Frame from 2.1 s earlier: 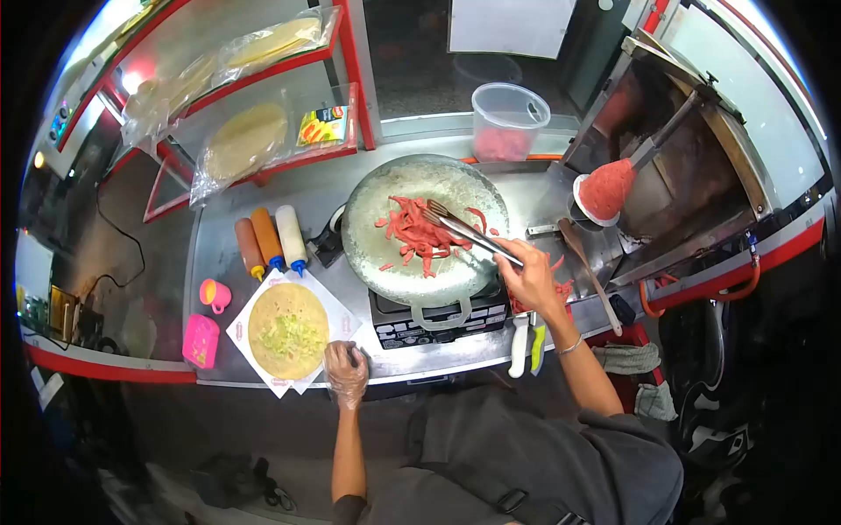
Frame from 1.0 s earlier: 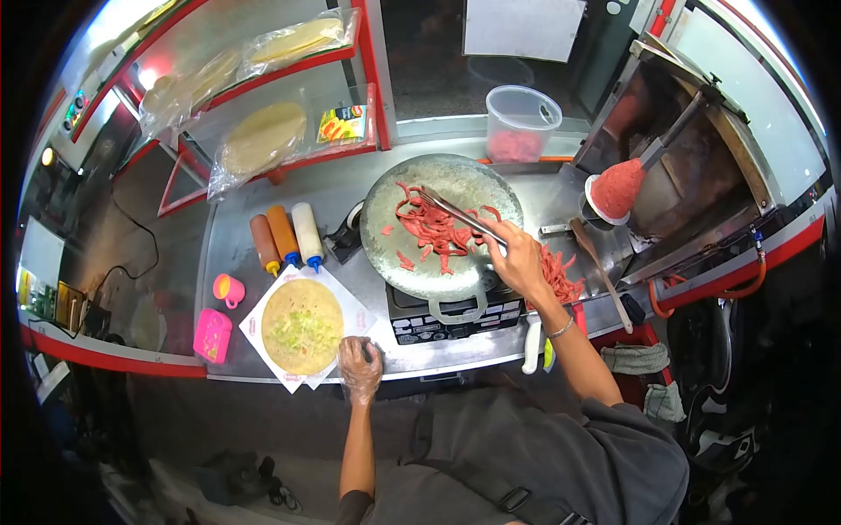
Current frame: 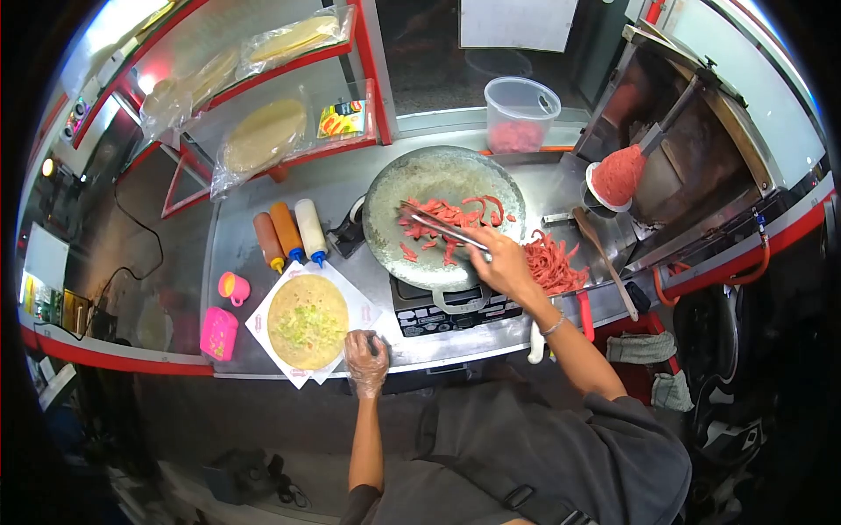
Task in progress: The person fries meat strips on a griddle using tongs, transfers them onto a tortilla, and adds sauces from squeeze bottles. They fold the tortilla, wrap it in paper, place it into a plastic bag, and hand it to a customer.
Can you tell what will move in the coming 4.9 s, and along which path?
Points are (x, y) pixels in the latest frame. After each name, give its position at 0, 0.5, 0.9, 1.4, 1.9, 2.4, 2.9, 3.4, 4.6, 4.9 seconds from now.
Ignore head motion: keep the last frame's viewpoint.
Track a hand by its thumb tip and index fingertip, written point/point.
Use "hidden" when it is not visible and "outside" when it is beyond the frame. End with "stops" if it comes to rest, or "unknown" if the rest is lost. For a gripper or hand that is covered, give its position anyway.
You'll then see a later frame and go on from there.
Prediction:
metal tongs: (449, 231) (506, 255) (461, 255) (475, 238) (470, 225) (495, 240) (470, 218) (465, 208) (445, 238) (502, 223)
right hand: (469, 249)/(464, 230) (507, 265)/(501, 229) (481, 269)/(468, 242) (492, 256)/(486, 228) (487, 246)/(479, 219) (512, 257)/(502, 230) (490, 232)/(482, 211) (481, 222)/(473, 204) (469, 252)/(454, 226) (520, 244)/(516, 218)

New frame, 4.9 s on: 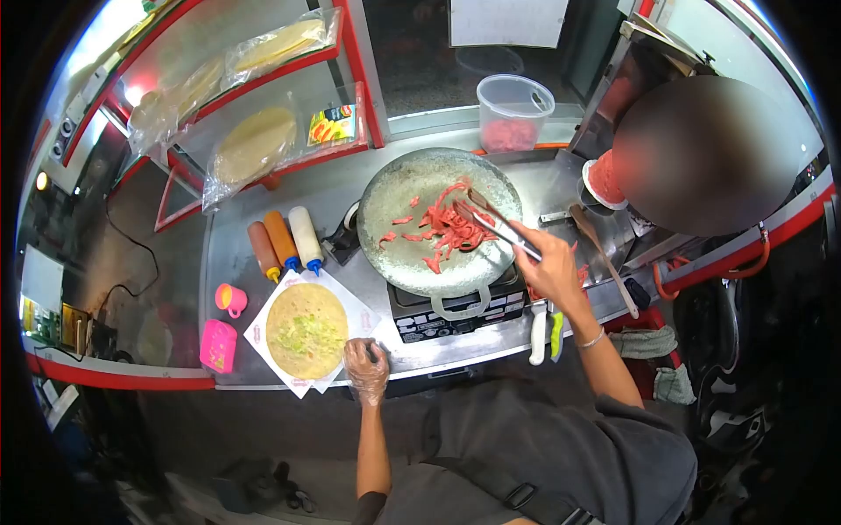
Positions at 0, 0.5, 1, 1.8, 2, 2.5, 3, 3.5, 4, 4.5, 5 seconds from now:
metal tongs: (499, 227) (513, 220) (491, 231) (489, 244) (469, 254) (446, 241) (437, 236) (492, 252) (491, 262) (481, 256) (486, 243)
batch of red meat strips: (449, 227) (443, 226) (433, 229) (426, 224) (425, 224) (423, 223) (420, 220) (440, 225) (457, 214) (446, 212) (446, 209)
right hand: (518, 248)/(513, 221) (534, 240)/(530, 216) (516, 246)/(506, 223) (506, 261)/(500, 236) (492, 270)/(479, 247) (469, 258)/(456, 234) (461, 246)/(452, 222) (515, 267)/(504, 241) (507, 286)/(498, 257) (496, 277)/(490, 250) (505, 266)/(502, 238)

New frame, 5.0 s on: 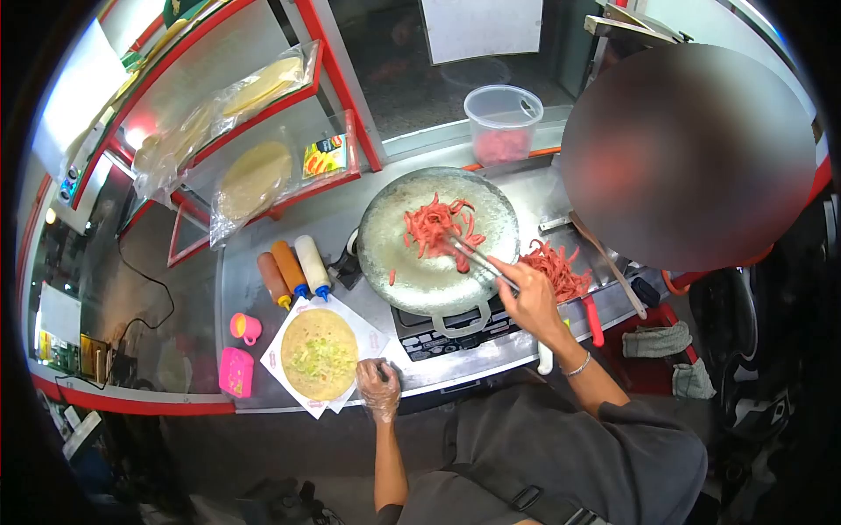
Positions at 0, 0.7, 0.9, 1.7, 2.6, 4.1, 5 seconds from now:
metal tongs: (480, 260) (449, 219) (467, 239) (517, 284) (469, 236) (486, 240) (495, 265)
batch of red meat strips: (438, 230) (431, 242) (436, 250) (454, 240) (436, 230) (442, 231) (429, 238)
right hand: (500, 281)/(494, 254) (468, 238)/(462, 215) (485, 253)/(476, 232) (535, 302)/(530, 276) (490, 252)/(485, 229) (504, 260)/(495, 235) (520, 274)/(506, 255)

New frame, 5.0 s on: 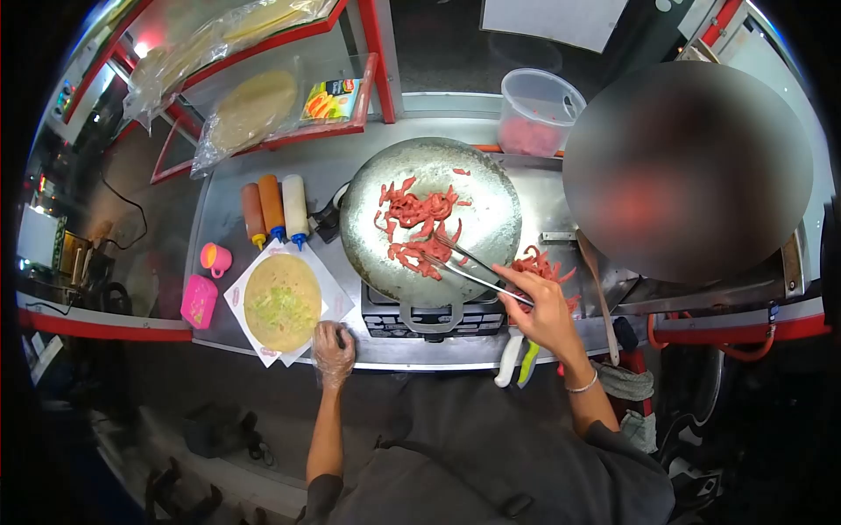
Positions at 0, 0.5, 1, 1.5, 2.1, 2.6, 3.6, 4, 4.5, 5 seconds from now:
metal tongs: (482, 274) (457, 274) (446, 254) (424, 228) (465, 219) (434, 263) (492, 217) (491, 280) (482, 291) (454, 258)
batch of red meat strips: (419, 223) (412, 222) (399, 226) (398, 229) (417, 229) (412, 228) (422, 225) (415, 230) (421, 228) (411, 237)
left hand: (342, 331)/(338, 330) (342, 331)/(338, 329) (341, 332)/(338, 332) (340, 334)/(337, 332) (340, 334)/(338, 333) (342, 333)/(339, 332) (341, 334)/(338, 334) (354, 347)/(355, 344) (446, 337)/(431, 347) (421, 358)/(415, 350)
right hand: (506, 292)/(497, 268) (483, 296)/(470, 267) (468, 270)/(461, 243) (447, 252)/(444, 222) (480, 242)/(479, 215) (453, 278)/(448, 248) (509, 238)/(508, 212) (506, 304)/(500, 279) (505, 313)/(502, 289) (473, 281)/(470, 256)

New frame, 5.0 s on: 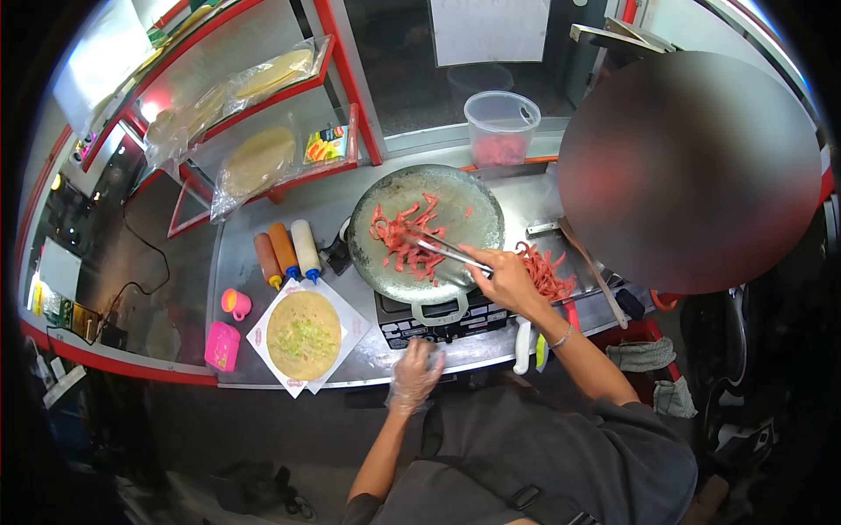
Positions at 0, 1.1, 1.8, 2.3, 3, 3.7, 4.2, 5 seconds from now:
metal tongs: (449, 252) (435, 217) (475, 266) (482, 274) (458, 250) (489, 263) (486, 260) (447, 247)
batch of red meat strips: (410, 240) (413, 244) (420, 241) (428, 236) (425, 220) (415, 231) (415, 233) (409, 219)
left hand: (439, 355)/(432, 348) (374, 348)/(372, 345) stops
right hand: (469, 268)/(462, 248) (452, 237)/(446, 218) (494, 285)/(483, 261) (506, 295)/(495, 270) (477, 263)/(469, 238) (514, 276)/(503, 254) (510, 288)/(500, 264) (463, 268)/(451, 244)

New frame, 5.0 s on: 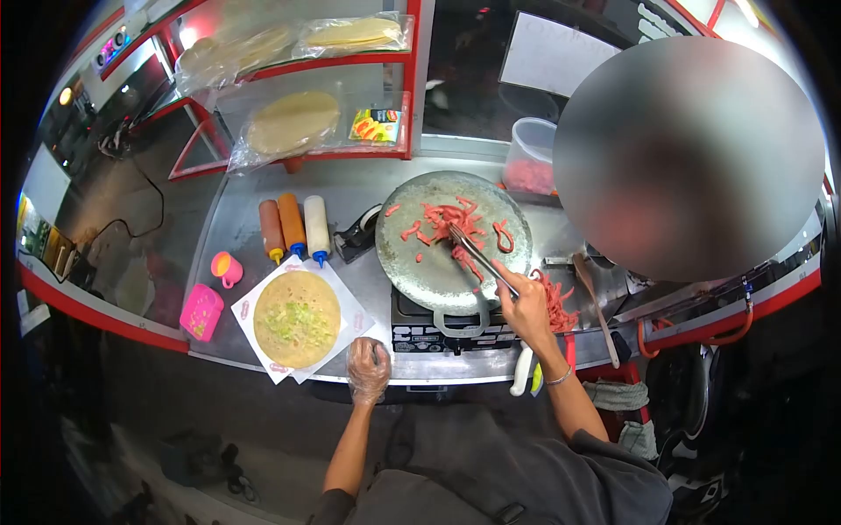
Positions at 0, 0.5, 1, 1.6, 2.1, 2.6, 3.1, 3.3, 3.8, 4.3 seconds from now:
metal tongs: (485, 262) (445, 242) (484, 224) (481, 260) (517, 245) (483, 276) (534, 273) (523, 274) (511, 253) (474, 233)
batch of red meat strips: (453, 226) (453, 222) (456, 227) (457, 240) (470, 236) (466, 235) (466, 233) (464, 231) (461, 226) (447, 233)
right hand: (496, 286)/(490, 260) (463, 263)/(458, 241) (495, 245)/(493, 226) (501, 281)/(494, 254) (531, 269)/(531, 246) (495, 300)/(493, 272) (550, 292)/(548, 274) (537, 290)/(538, 271) (521, 273)/(521, 256) (489, 247)/(484, 229)

